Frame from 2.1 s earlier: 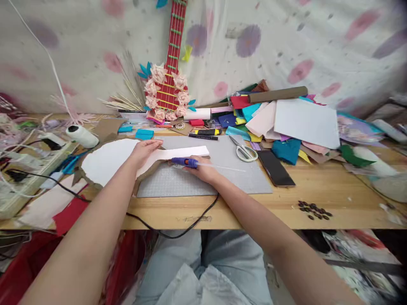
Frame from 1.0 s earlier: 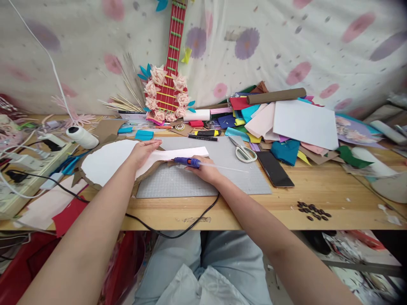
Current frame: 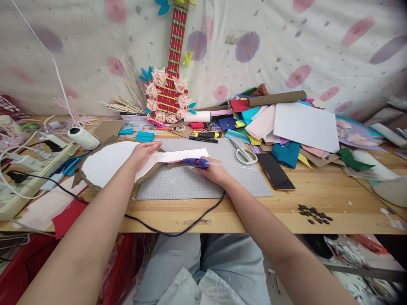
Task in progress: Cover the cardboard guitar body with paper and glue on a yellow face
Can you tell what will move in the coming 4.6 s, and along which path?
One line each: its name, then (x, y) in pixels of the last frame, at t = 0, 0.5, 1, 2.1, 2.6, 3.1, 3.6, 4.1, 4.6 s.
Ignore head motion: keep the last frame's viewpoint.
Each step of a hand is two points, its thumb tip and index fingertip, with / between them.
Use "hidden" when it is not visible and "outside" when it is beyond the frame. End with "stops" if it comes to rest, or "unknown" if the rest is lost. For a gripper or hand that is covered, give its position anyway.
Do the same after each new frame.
blue hot glue gun: (198, 163) (200, 161) (215, 157) (201, 158) (208, 156) (213, 154) (215, 153) (219, 152) (224, 151)
left hand: (161, 145)/(160, 144) (161, 144)/(160, 144) (171, 152)/(169, 145) (161, 161)/(163, 151) stops
right hand: (193, 169)/(196, 165) (197, 167)/(199, 164) (210, 164)/(210, 162) (194, 163)/(197, 158) (202, 161)/(205, 157) (208, 159)/(211, 156) (209, 158)/(213, 156) (212, 157)/(218, 159) (216, 155)/(222, 157)

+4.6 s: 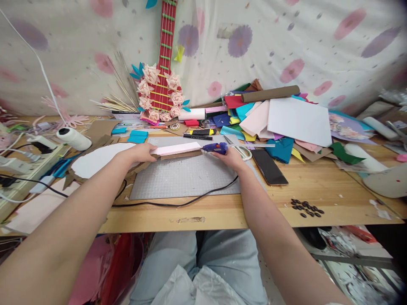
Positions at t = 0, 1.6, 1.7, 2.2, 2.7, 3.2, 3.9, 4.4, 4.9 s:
blue hot glue gun: (218, 148) (226, 142) (227, 143) stops
left hand: (155, 161)/(158, 149) (151, 162)/(156, 154) (151, 163)/(156, 154) (155, 164)/(161, 152) (160, 159)/(164, 157) (158, 159)/(161, 160) (157, 157)/(158, 158) (160, 156)/(162, 148) (166, 159)/(164, 150)
right hand: (211, 152)/(216, 154) (223, 149)/(234, 144) (224, 153)/(236, 148) (193, 158)/(196, 154) (177, 162)/(176, 155) (177, 157)/(175, 155) (176, 153)/(177, 152) (176, 153)/(177, 152) (174, 158)/(174, 151)

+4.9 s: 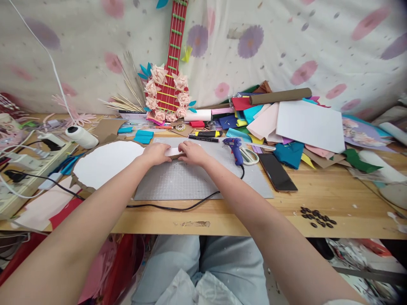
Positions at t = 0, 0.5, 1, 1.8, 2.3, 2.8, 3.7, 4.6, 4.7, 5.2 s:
white cardboard guitar body with brown paper edging: (114, 160) (112, 160) (113, 157) (120, 149) (136, 137) (141, 124) (138, 102) (128, 100) (128, 97) (128, 111)
left hand: (171, 160)/(170, 150) (168, 164)/(169, 151) (164, 163)/(167, 152) (171, 163)/(176, 152) (170, 162)/(179, 150) (179, 151)/(177, 155) (180, 156)/(171, 150) stops
right hand: (179, 159)/(179, 152) (180, 162)/(183, 144) (195, 163)/(195, 144) (196, 165)/(193, 147) (190, 159)/(191, 151) (187, 159)/(193, 150) (187, 167)/(188, 162) (185, 165)/(185, 160) (186, 165)/(184, 159) (187, 163)/(183, 162)

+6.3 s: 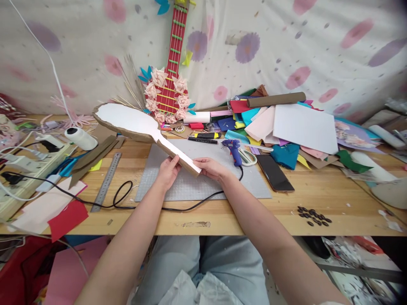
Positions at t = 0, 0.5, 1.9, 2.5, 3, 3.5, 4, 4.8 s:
white cardboard guitar body with brown paper edging: (135, 123) (137, 116) (134, 147) (132, 150) (130, 150) (132, 153) stops
blue hot glue gun: (234, 149) (234, 149) (234, 149) (234, 149) (234, 149) (234, 149) (233, 147) (195, 148)
left hand: (180, 156)/(181, 155) (183, 158)/(182, 155) (169, 166)/(176, 156) (172, 165)/(178, 149) (172, 167)/(178, 151) (178, 167)/(177, 152) (178, 164)/(178, 152) (175, 163)/(176, 147)
right hand: (191, 164)/(188, 164) (190, 163)/(185, 163) (206, 163)/(201, 165) (209, 157)/(204, 160) (208, 156)/(204, 157) (215, 154)/(213, 154) (226, 153)/(234, 150) (190, 153)/(196, 158)

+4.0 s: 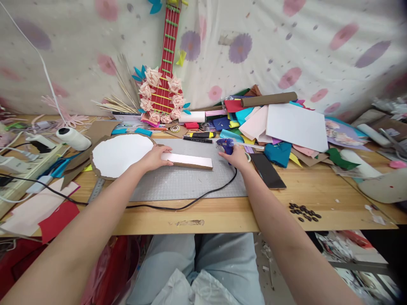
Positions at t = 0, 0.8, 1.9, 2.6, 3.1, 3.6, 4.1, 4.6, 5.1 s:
blue hot glue gun: (226, 146) (188, 147) (195, 148) (214, 151) (226, 150) (237, 150) (229, 144) (237, 146) (239, 151)
right hand: (221, 152)/(229, 149) (184, 152)/(191, 157) (191, 155)/(200, 159) (210, 158)/(221, 163) unknown

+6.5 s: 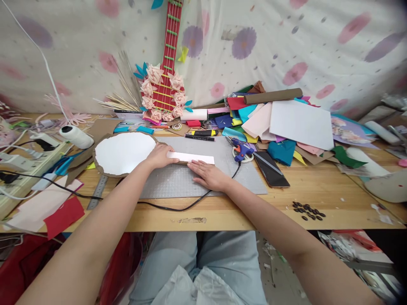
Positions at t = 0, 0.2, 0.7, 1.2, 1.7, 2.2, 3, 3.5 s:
left hand: (178, 160)/(174, 154) (178, 160)/(174, 154) (175, 156)/(175, 152) (173, 159)/(170, 151) (173, 159)/(171, 151) (172, 155)/(171, 150) (166, 157)/(168, 146) (166, 155)/(166, 145)
right hand: (194, 179)/(187, 167) (192, 177)/(187, 165) (186, 167)/(181, 161) (184, 170)/(179, 160) (209, 173)/(204, 165) (210, 167)/(208, 165) (232, 155)/(248, 156) unknown

